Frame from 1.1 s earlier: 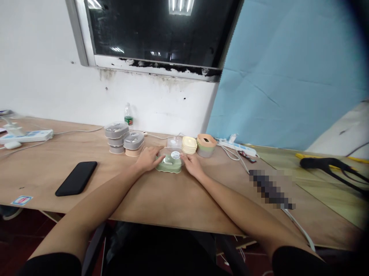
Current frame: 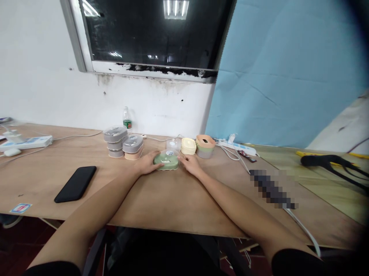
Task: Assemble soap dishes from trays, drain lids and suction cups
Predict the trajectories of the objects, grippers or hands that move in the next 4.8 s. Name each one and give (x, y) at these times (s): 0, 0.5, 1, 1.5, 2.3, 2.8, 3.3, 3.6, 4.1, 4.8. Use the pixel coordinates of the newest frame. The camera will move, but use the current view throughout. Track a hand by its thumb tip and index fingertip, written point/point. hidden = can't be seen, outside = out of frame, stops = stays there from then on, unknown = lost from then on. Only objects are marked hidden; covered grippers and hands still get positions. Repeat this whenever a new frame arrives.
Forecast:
green soap dish drain lid: (166, 161) (166, 161) (167, 162) (167, 160) (165, 160) (146, 134) (133, 137) (133, 135) (136, 137) (131, 137)
clear cover with suction cup: (167, 156) (166, 156) (167, 158) (167, 156) (165, 156) (148, 132) (133, 133) (133, 132) (136, 134) (131, 132)
left hand: (164, 165)/(162, 152) (161, 162)/(160, 152) (161, 166)/(162, 154) (162, 166)/(161, 152) (161, 169)/(161, 151) (145, 146)/(140, 133) (139, 142)/(125, 130) (138, 141)/(124, 131) (143, 144)/(133, 131) (161, 166)/(162, 162)
right hand: (178, 157)/(184, 164) (179, 157)/(179, 161) (173, 165)/(174, 156) (174, 164)/(174, 154) (174, 164)/(175, 152) (176, 165)/(176, 153) (176, 166)/(175, 161) (176, 165)/(175, 161) (189, 152)/(188, 147) (197, 150)/(199, 142)

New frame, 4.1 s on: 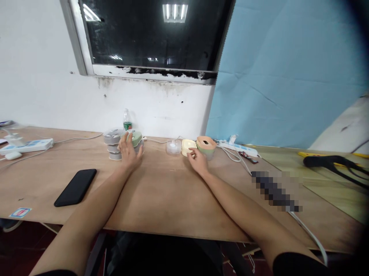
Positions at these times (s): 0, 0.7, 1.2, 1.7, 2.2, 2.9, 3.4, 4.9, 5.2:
cream soap tray: (189, 145) (189, 145) (189, 145) (166, 169) (168, 173) (168, 168) (168, 166) (167, 171) hidden
peach soap dish drain lid: (206, 143) (206, 143) (206, 143) (206, 143) (206, 142) (206, 139) (197, 142) (167, 164) (169, 163)
left hand: (142, 146)/(132, 133) (161, 168)/(162, 164) (161, 169)/(162, 162) (164, 168)/(164, 160) (162, 165)/(166, 162) (165, 175)/(165, 160) (166, 170)/(162, 154) (158, 158)/(153, 167) (159, 159)/(153, 167)
right hand: (189, 153)/(188, 149) (197, 151)/(199, 143) (193, 153)/(194, 152) (174, 162)/(181, 166) (204, 150)/(207, 145) (202, 149)/(206, 148) (193, 152)/(198, 150) (176, 157)/(175, 153) (178, 152)/(176, 148)

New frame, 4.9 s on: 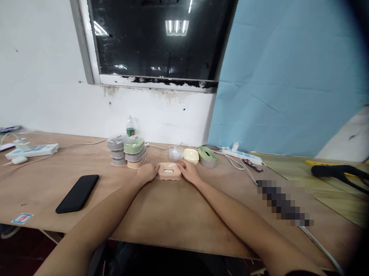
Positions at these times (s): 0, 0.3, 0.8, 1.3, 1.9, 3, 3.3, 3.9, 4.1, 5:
peach soap dish drain lid: (170, 171) (171, 170) (171, 170) (171, 170) (172, 170) (154, 159) stops
clear cover with suction cup: (176, 153) (176, 153) (176, 153) (171, 156) (172, 166) (154, 155) stops
green soap dish drain lid: (207, 154) (207, 154) (207, 154) (207, 154) (207, 154) (206, 152) (208, 151) (173, 167) (174, 168) (162, 157)
cream soap tray: (191, 154) (191, 154) (191, 154) (191, 154) (191, 154) (191, 154) (191, 154) (191, 154) (191, 155) (179, 187)
left hand: (160, 165)/(155, 174) (162, 165)/(155, 174) (163, 168)/(158, 173) (160, 161)/(160, 162) (162, 165)/(158, 168) (157, 165)/(157, 158) (159, 167)/(156, 157) (161, 167)/(164, 157) (165, 171)/(164, 165) (152, 156)/(149, 148)
right hand: (179, 164)/(177, 160) (180, 158)/(179, 154) (183, 160)/(185, 156) (181, 162)/(183, 166) (181, 165)/(186, 175) (204, 158)/(207, 153) (206, 157)/(207, 155) (180, 170)/(178, 164) (190, 160)/(188, 156) (183, 170)/(185, 171)

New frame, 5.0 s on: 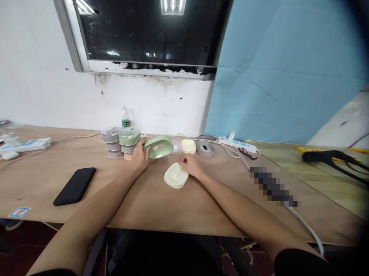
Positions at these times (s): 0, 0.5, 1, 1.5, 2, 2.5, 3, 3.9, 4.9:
green soap dish drain lid: (159, 147) (171, 154) (177, 172) (177, 171) (170, 165) stops
left hand: (149, 147)/(146, 139) (162, 153)/(160, 153) (171, 168)/(165, 171) (175, 172)/(173, 159) (164, 160)/(163, 154) (168, 175)/(166, 153) (168, 174)/(166, 155) (168, 175)/(166, 156) (162, 154)/(160, 144)
right hand: (180, 160)/(182, 161) (187, 152)/(181, 152) (185, 160)/(183, 163) (182, 159)/(178, 160) (179, 159)/(175, 154) (179, 161)/(177, 158) (182, 153)/(180, 148) (183, 153)/(184, 151) (185, 153)/(183, 156)

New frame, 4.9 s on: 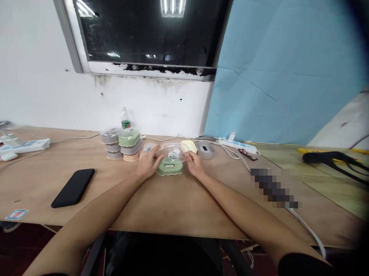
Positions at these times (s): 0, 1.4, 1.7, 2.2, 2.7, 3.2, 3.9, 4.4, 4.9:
green soap dish drain lid: (170, 166) (171, 168) (170, 168) (171, 168) (157, 146) (149, 146) stops
clear cover with suction cup: (171, 153) (171, 162) (171, 162) (171, 163) (157, 142) (149, 142) stops
left hand: (162, 156)/(160, 145) (168, 177)/(169, 158) (166, 176)/(169, 158) (165, 179)/(168, 157) (158, 157)/(153, 141) (154, 153)/(149, 142) (170, 176)/(169, 170) stops
right hand: (186, 155)/(183, 158) (180, 157)/(181, 162) (179, 160)/(178, 158) (178, 163)/(177, 158) (178, 162)/(177, 158) (177, 163)/(177, 160) (199, 151)/(200, 145) (202, 152)/(200, 148) (192, 157)/(189, 154)

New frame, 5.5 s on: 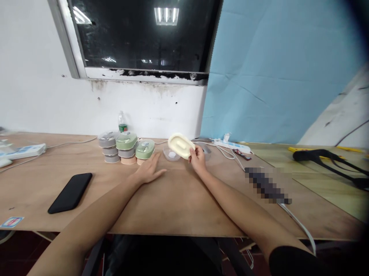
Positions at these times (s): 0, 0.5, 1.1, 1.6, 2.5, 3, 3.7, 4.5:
cream soap tray: (181, 146) (171, 172) (172, 175) (172, 176) (178, 180) (178, 180) hidden hidden
grey soap dish drain lid: (205, 150) (205, 150) (199, 149) (194, 141) (174, 171) (172, 170) (169, 171) (169, 172)
left hand: (165, 170)/(162, 151) (166, 179)/(165, 170) (167, 185)/(169, 166) (166, 176)/(167, 163) (167, 182)/(168, 165) (166, 185)/(167, 161) (166, 182)/(167, 162) (164, 169)/(157, 149)
right hand: (190, 148)/(188, 147) (175, 162)/(175, 159) (198, 153)/(200, 152) (195, 150)/(199, 148) (180, 164)/(184, 167) (179, 163)/(178, 166) (177, 161)/(174, 158) (181, 155)/(182, 160)

